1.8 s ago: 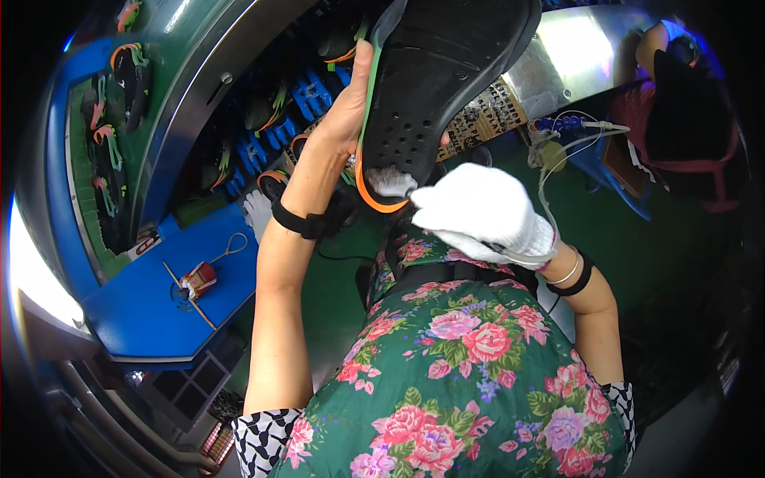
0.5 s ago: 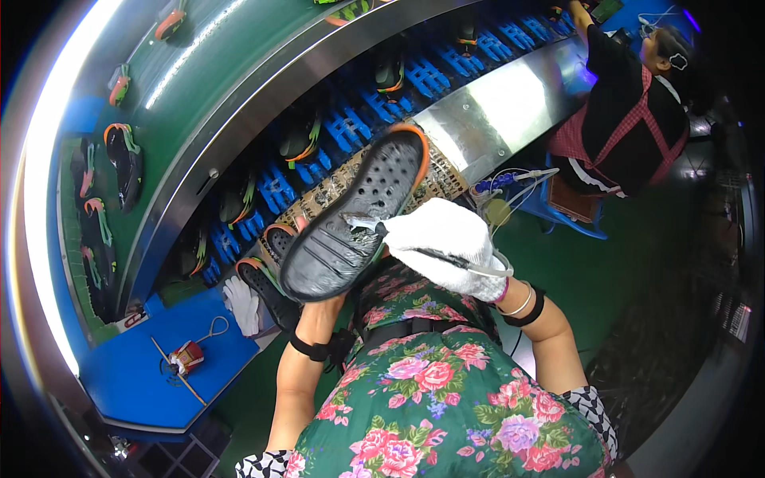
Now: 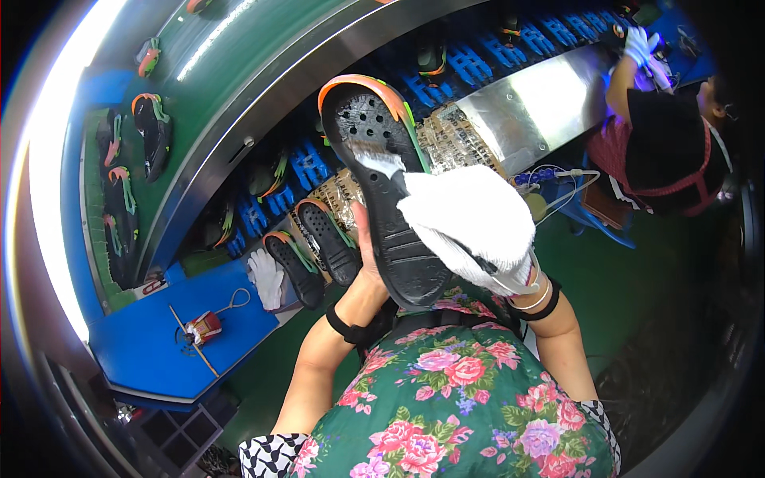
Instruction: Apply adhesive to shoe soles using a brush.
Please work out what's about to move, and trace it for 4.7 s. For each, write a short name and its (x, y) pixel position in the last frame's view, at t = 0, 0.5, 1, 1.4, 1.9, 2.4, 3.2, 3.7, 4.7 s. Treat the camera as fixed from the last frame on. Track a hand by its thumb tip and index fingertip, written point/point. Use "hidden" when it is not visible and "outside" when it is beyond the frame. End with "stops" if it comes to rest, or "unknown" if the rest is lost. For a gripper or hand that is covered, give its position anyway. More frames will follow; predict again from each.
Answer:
black shoe sole with orange and green trim: (385, 191) (375, 176) (352, 160) (329, 151) (321, 154) (334, 148) (401, 160) (389, 150) (287, 188)
glue brush with feed tube: (402, 179) (388, 182) (372, 218) (391, 200) (376, 253) (397, 232) (391, 263) (391, 262) (484, 226)
left hand: (338, 204)/(412, 176) (340, 203)/(414, 178) (330, 191)/(400, 152) (305, 175)/(378, 122) (292, 173)/(357, 120) (283, 181)/(351, 115) (327, 149)/(401, 147) (334, 148)/(403, 145) (261, 217)/(315, 193)
right hand: (426, 224)/(414, 208) (410, 239)/(385, 215) (400, 258)/(379, 240) (416, 246)/(399, 228) (405, 270)/(394, 260) (415, 262)/(408, 251) (419, 293)/(406, 284) (417, 269)/(415, 259) (506, 232)/(507, 218)

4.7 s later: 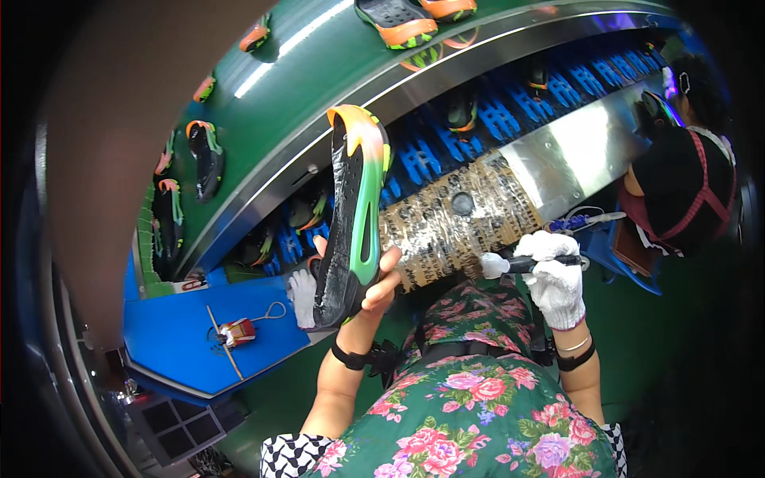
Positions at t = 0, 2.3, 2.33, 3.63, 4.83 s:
black shoe sole with orange and green trim: (353, 215) (285, 85) stops
black shoe sole with orange and green trim: (397, 19) (397, 19) (397, 19) outside (412, 186)
glue brush with feed tube: (516, 265) (481, 245) (481, 245) (513, 239) (512, 193)
left hand: (318, 238)/(372, 223) (208, 177)/(203, 175) (207, 178)/(202, 176) (483, 15)/(459, 7) (415, 201)/(426, 195)
right hand: (535, 271)/(537, 259) (497, 247)/(493, 235) (497, 246)/(493, 235) (527, 243)/(525, 234) (537, 205)/(533, 189)

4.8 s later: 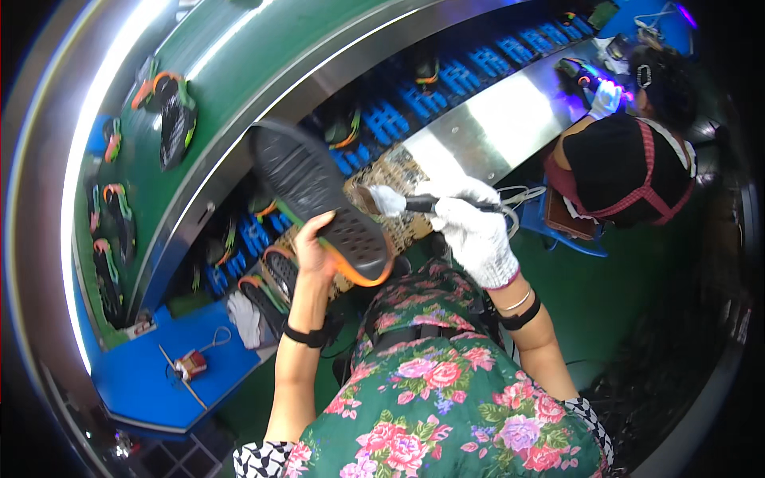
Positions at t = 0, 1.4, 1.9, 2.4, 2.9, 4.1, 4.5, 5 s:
black shoe sole with orange and green trim: (320, 201) (356, 215) (350, 215) (345, 215) (339, 215) (294, 206) (289, 208) (286, 206)
glue brush with feed tube: (412, 203) (353, 217) (368, 222) (363, 258) (372, 254) (389, 263) (390, 270) (394, 269)
left hand: (324, 217)/(335, 209) (322, 237)/(362, 200) unknown
right hand: (440, 211)/(434, 196) (392, 244)/(380, 224) (390, 264)/(376, 250) (393, 277)/(382, 265) (395, 283)/(387, 276) (406, 290)/(403, 277) (406, 293)/(402, 280) (413, 293)/(408, 278)

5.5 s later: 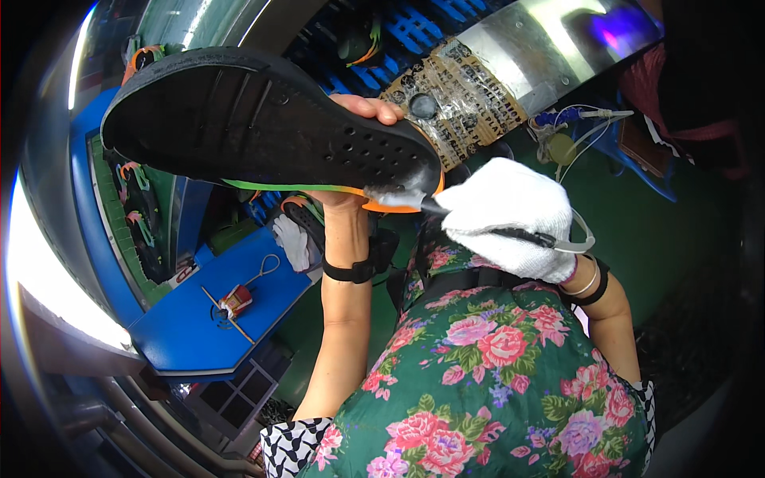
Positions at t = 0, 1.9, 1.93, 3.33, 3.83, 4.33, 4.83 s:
black shoe sole with orange and green trim: (275, 127) (283, 119) (283, 118) (424, 98) (455, 112) (424, 106) (418, 143)
glue brush with feed tube: (430, 206) (439, 205) (444, 199) (438, 234) (432, 201) (469, 122) (457, 151)
left hand: (295, 157)/(363, 109) (301, 162)/(376, 101) (300, 161)/(375, 101) (328, 83)/(436, 75) (394, 71)/(448, 97) (381, 95)/(451, 102) (376, 137)/(431, 118)
right hand: (461, 235)/(451, 219) (466, 246)/(449, 238) (470, 238)/(455, 229) (469, 263)/(451, 256) (462, 231)/(443, 225) (498, 144)/(495, 125) (481, 177)/(473, 167)

